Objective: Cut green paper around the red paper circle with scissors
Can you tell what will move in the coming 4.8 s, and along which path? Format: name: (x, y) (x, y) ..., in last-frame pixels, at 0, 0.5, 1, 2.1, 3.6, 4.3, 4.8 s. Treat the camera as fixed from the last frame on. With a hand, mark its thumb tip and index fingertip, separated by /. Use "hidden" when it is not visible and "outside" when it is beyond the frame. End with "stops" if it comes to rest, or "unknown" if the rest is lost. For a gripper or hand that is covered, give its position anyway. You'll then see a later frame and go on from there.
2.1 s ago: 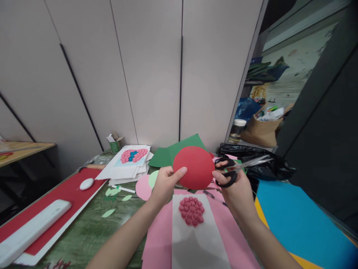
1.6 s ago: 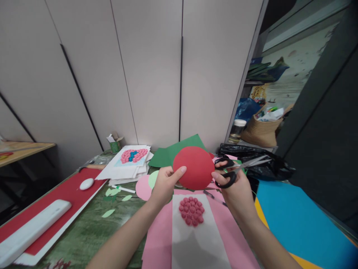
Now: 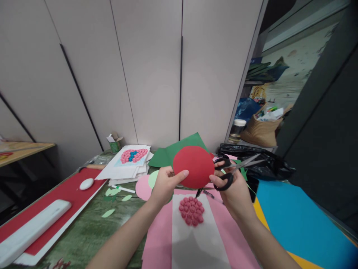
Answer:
black-handled scissors: (234, 168) (234, 168) (234, 167) (237, 166) (226, 166) (228, 169) (228, 169)
left hand: (188, 172)/(187, 176) (188, 172)/(188, 176) (189, 170)/(192, 173) (189, 171)/(196, 170) (189, 171)/(188, 181) (193, 174)/(193, 168) (192, 173)/(192, 168)

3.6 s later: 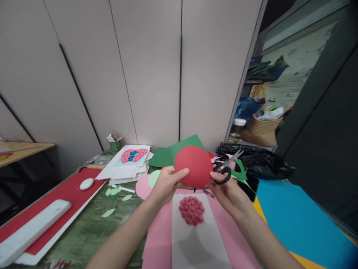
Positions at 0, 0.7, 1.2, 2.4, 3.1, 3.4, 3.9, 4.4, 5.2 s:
red paper circle: (194, 167) (192, 167) (192, 166) (192, 166) (192, 166) (187, 163) (178, 157) (183, 160) (181, 159)
green paper sheet: (188, 142) (188, 142) (188, 142) (188, 141) (187, 141) (183, 139) (175, 132) (180, 135) (178, 134)
black-handled scissors: (226, 165) (228, 168) (227, 169) (228, 168) (232, 171) (233, 169) (216, 180) (212, 177) (216, 181)
left hand: (188, 170)/(187, 180) (192, 173)/(193, 168) (191, 172)/(191, 167) (191, 174)/(190, 167) (190, 171)/(191, 164) (185, 169)/(184, 162) (176, 163)/(174, 155) stops
right hand: (213, 172)/(215, 166) (211, 174)/(216, 170) (210, 174)/(216, 170) (210, 173)/(216, 168) (207, 175)/(215, 168) (208, 176)/(216, 168) (209, 190)/(223, 196) (208, 185)/(220, 193) (214, 188)/(224, 196)

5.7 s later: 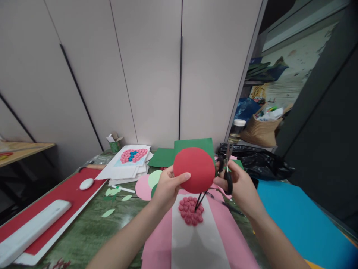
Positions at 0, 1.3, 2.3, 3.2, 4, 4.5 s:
green paper sheet: (194, 144) (197, 146) (199, 150) stops
left hand: (191, 174)/(190, 165) (192, 176)/(192, 172) (189, 173)/(191, 177) (183, 169)/(184, 181) stops
right hand: (210, 180)/(215, 166) (209, 176)/(214, 171) (209, 176)/(212, 169) (211, 173)/(217, 175) stops

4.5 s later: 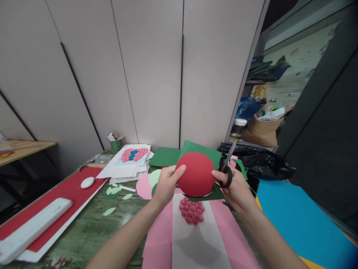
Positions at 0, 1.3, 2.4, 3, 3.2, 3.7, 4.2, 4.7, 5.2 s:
red paper circle: (195, 174) (195, 174) (191, 169) (175, 159) (174, 158) (179, 162) stops
green paper sheet: (201, 149) (200, 149) (196, 145) (176, 135) (175, 133) (179, 137) stops
black-handled scissors: (227, 164) (227, 163) (234, 163) (205, 183) (204, 186) (205, 183) (203, 181) stops
left hand: (183, 167)/(184, 178) (184, 167)/(185, 178) (187, 169)/(190, 168) (171, 159)/(172, 152) (170, 157)/(172, 153) (175, 161)/(178, 157) (173, 163)/(175, 158) stops
right hand: (211, 172)/(220, 175) (211, 171)/(218, 174) (216, 168)/(219, 165) (201, 189)/(210, 205) (201, 195)/(204, 208) (199, 188)/(200, 201) (197, 187)/(200, 199) stops

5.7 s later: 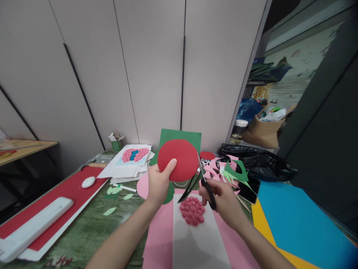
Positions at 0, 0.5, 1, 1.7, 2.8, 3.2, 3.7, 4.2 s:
red paper circle: (178, 160) (182, 164) (180, 163) (177, 161) (181, 166) stops
green paper sheet: (181, 135) (187, 139) (186, 137) (186, 137) (191, 143) stops
left hand: (174, 160)/(175, 156) (178, 163)/(180, 163) (176, 163)/(178, 162) (173, 160)/(175, 162) (179, 165)/(176, 174) (178, 164)/(176, 172) (180, 166)/(176, 175) (179, 166)/(174, 176)
right hand: (198, 187)/(203, 198) (199, 184)/(205, 197) (200, 184)/(205, 197) (201, 186)/(208, 196) stops

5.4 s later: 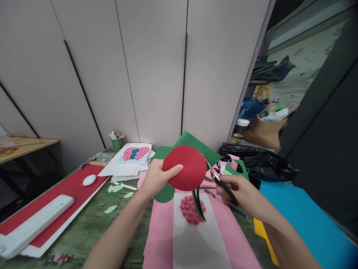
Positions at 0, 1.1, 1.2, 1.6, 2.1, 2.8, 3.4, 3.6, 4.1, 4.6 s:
red paper circle: (185, 168) (186, 176) (186, 176) (186, 179) (188, 184) (186, 186) (187, 187) (188, 189) (187, 189) (189, 193)
green paper sheet: (196, 144) (199, 150) (199, 150) (200, 153) (202, 156) (202, 159) (203, 160) (204, 162) (203, 163) (208, 170)
black-handled scissors: (218, 181) (219, 184) (219, 184) (222, 185) (219, 186) (222, 188) (220, 188) (219, 189) (219, 190) (248, 184)
left hand: (181, 166)/(177, 175) (183, 174)/(171, 182) (183, 174)/(170, 182) (183, 175)/(170, 182) (186, 180)/(179, 188) (184, 182)/(169, 186) (185, 183)/(171, 188) (185, 183)/(173, 189) (185, 185)/(172, 190) (186, 188)/(172, 190)
right hand: (215, 188)/(223, 198) (217, 189)/(226, 200) (220, 190)/(228, 202) (220, 190)/(233, 203) (219, 196)/(231, 204) (223, 200)/(236, 205) (218, 199)/(232, 204) (217, 197)/(231, 204) (218, 199)/(233, 206) (244, 197)/(247, 199)

